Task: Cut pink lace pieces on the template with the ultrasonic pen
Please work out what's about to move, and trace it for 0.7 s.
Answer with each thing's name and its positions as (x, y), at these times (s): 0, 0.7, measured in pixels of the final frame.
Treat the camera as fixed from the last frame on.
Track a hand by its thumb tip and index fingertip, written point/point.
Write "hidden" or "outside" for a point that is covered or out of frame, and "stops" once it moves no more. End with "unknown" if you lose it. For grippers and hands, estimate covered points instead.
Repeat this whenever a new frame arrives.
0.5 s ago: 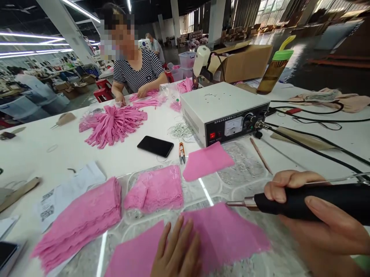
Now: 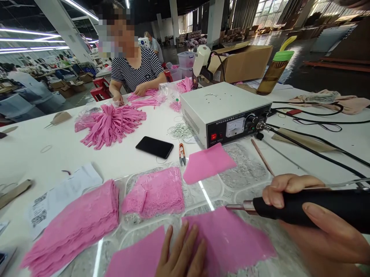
black ultrasonic pen: (312, 208) (322, 208)

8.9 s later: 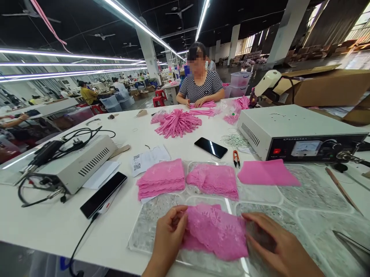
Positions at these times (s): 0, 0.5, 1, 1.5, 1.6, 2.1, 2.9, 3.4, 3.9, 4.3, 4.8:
layered pink lace panel: (215, 232) (201, 234) (195, 231) (184, 206) (170, 183) (156, 175) stops
left hand: (188, 216)/(188, 213) (170, 231)/(178, 218) (167, 248)/(171, 238) (157, 195)/(161, 202) (151, 172)/(154, 177) (140, 189)/(145, 186) (194, 179)/(198, 182) (199, 169)/(198, 167) (197, 172)/(194, 169) (199, 176)/(197, 170) (198, 174)/(196, 167)
right hand: (247, 231)/(239, 217) (219, 213)/(224, 220) unknown

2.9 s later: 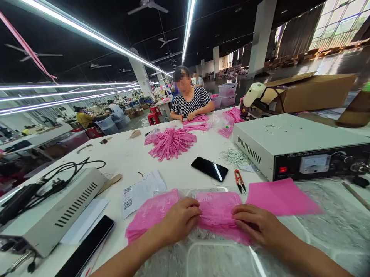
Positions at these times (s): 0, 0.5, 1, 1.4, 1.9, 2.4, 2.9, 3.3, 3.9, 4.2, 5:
pink lace piece: (219, 208) (216, 210) (217, 212) (219, 212) (216, 214) (223, 215) (214, 215) outside outside stops
left hand: (196, 216)/(201, 219) (201, 202)/(199, 198) (199, 206)/(196, 199) (202, 211)/(198, 201) (201, 206)/(198, 196) (221, 211)/(220, 202) (185, 233)/(190, 236) outside (201, 216)/(199, 212) (199, 223)/(198, 216) (199, 229)/(196, 225)
right hand: (235, 221)/(230, 224) (233, 216)/(233, 217) (236, 217)/(234, 213) (239, 219)/(234, 216) (238, 220)/(236, 219) (238, 219)/(235, 219) (243, 233)/(236, 234) unknown

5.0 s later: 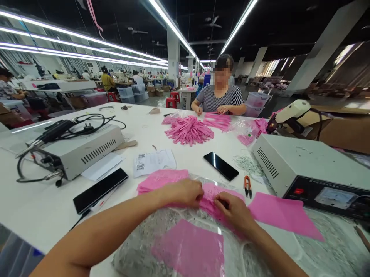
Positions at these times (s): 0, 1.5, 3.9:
pink lace piece: (211, 196) (214, 199) (296, 264)
left hand: (197, 209)/(196, 205) (216, 193)/(215, 189) (266, 238)/(270, 245)
right hand: (210, 202)/(213, 205) (212, 186)/(211, 187) unknown

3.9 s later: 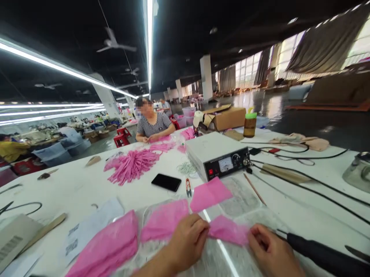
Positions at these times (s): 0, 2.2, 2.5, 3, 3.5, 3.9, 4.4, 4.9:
pink lace piece: (228, 231) outside stops
plain pink fabric piece: (210, 195) (210, 195) (210, 195) (211, 190) (210, 189) (200, 200) (220, 266) (222, 266)
left hand: (202, 228)/(207, 231) (144, 246)/(152, 233) (189, 213)/(191, 208) (197, 206)/(201, 197) (200, 194)/(201, 195) (199, 197)/(199, 199) (211, 250)/(217, 247) (206, 269)/(211, 261)

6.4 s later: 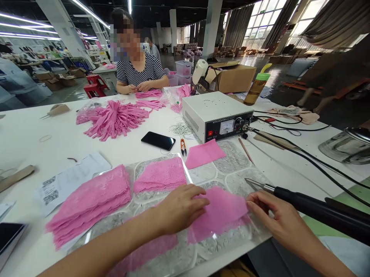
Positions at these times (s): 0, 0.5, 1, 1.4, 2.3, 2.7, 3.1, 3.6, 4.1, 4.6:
pink lace piece: (147, 250) (147, 250) (147, 250) (147, 250) (147, 250) (147, 250) (147, 250) (143, 242) (139, 242) (135, 242)
plain pink fabric piece: (219, 212) (222, 214) (224, 216) (218, 220) (219, 219) (220, 214) stops
left hand: (206, 210)/(209, 206) (224, 216)/(227, 214) (233, 207)/(235, 209) (237, 201)/(240, 203) (238, 205)/(238, 210) (194, 206)/(196, 215) (137, 235)/(141, 237) (99, 272)/outside outside outside
right hand: (248, 201)/(251, 213) (247, 207)/(249, 212) (250, 206)/(249, 215) (254, 208)/(249, 213) (250, 205)/(249, 216) (252, 212)/(257, 223) unknown

